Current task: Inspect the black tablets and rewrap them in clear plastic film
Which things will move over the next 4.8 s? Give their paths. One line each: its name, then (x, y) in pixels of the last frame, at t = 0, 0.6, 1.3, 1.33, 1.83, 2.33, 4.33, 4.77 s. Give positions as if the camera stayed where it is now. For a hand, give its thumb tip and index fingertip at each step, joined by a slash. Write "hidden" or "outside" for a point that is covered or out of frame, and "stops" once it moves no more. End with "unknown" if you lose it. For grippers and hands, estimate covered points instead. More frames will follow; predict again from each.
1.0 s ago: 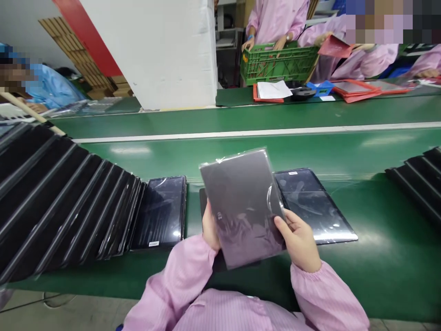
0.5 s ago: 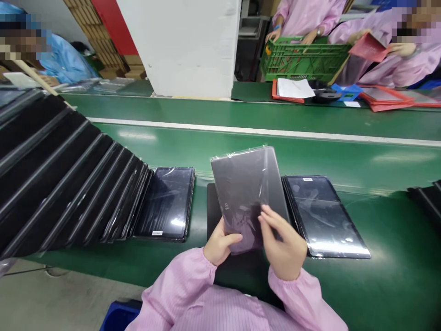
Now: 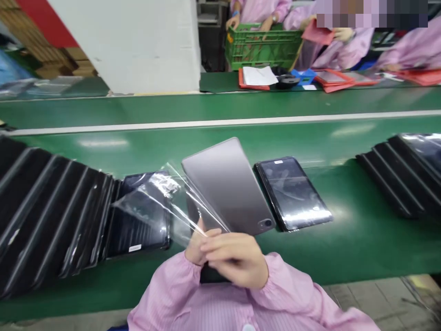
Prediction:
black tablet with grey back: (227, 188) (246, 206) (216, 227) (214, 228) (211, 231) (284, 192) hidden hidden
short stack of black tablets: (403, 175) (403, 175) (403, 175) (403, 175) (403, 175) (403, 175) outside outside
clear plastic film: (165, 204) (246, 203) hidden hidden hidden hidden hidden hidden
left hand: (221, 227)/(217, 214) (231, 233)/(229, 213) (193, 225)/(189, 215) (191, 226)/(188, 216) (197, 227)/(187, 217) (280, 194)/(268, 183) (381, 155)/(376, 164) (422, 169)/(397, 163)
right hand: (213, 263)/(206, 267) (266, 209)/(257, 193) (253, 213)/(252, 197) (249, 215)/(248, 199) (235, 225)/(237, 212) (314, 192)/(312, 184) unknown

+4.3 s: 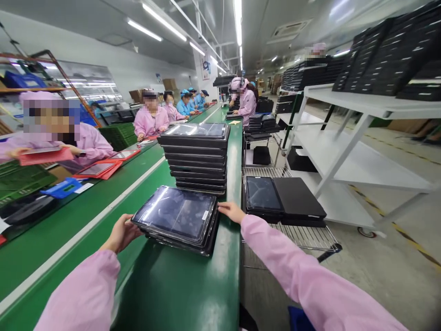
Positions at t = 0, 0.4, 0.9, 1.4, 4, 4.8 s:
short stack of black tablets: (179, 221) (181, 218) (180, 218) (180, 216) (190, 190) (190, 190)
tall stack of black tablets: (197, 158) (197, 158) (199, 153) (201, 148) (198, 137) (198, 137)
left hand: (138, 212)/(146, 216) (154, 206)/(155, 203) (153, 206)/(154, 202) (152, 206)/(154, 201) (147, 190)/(153, 191) outside

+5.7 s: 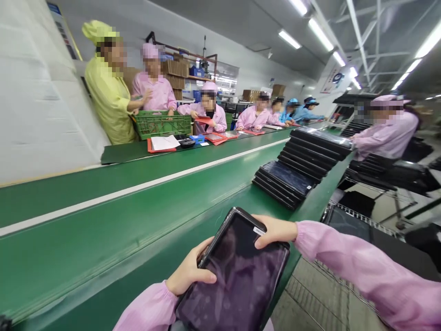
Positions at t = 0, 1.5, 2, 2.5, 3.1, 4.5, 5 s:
black tablet with grey back: (236, 276) hidden (295, 168) (294, 164) (245, 204) (260, 197) (275, 184)
left hand: (215, 281)/(222, 238) (207, 222)/(208, 214) (207, 223)/(207, 214) (207, 221)/(207, 213) (214, 215)/(221, 213) (218, 229)/(212, 227) (218, 228)/(214, 225)

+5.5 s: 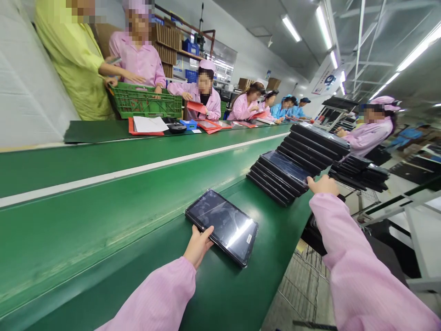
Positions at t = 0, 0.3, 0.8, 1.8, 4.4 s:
black tablet with white label: (222, 226) (223, 225) (266, 251) (383, 259) hidden
left hand: (214, 225)/(207, 221) (217, 226)/(206, 218) (259, 253)/(248, 239) (290, 261)/(295, 248) unknown
right hand: (313, 170)/(317, 169) (252, 206)/(254, 200) (299, 279)/(291, 276) (416, 275)/(405, 271) unknown

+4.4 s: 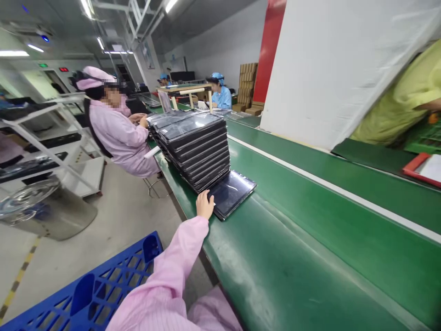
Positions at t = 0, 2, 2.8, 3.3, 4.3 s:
black tablet with white label: (231, 191) (293, 277) (327, 310) (360, 321) (375, 311)
clear plastic film: hidden hidden (327, 310) (360, 321) outside
left hand: (211, 196)/(210, 190) (280, 271)/(273, 248) (306, 279)/(304, 264) (328, 306)/(326, 270) outside/(338, 300)

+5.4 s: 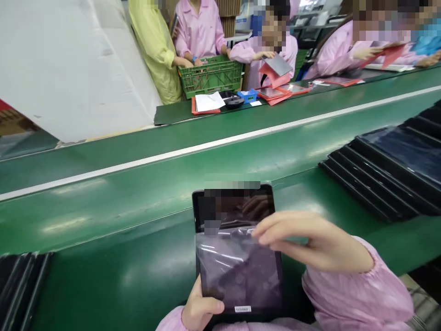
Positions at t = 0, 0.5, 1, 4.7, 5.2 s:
black tablet with white label: (238, 250) (230, 250) (230, 249) (239, 231) (237, 256)
clear plastic film: (234, 265) (239, 246) hidden (227, 231) (227, 252)
left hand: (222, 311)/(221, 272) (208, 291)/(212, 275) (206, 296)/(212, 260) unknown
right hand: (271, 248)/(257, 249) (246, 199)/(225, 192) unknown

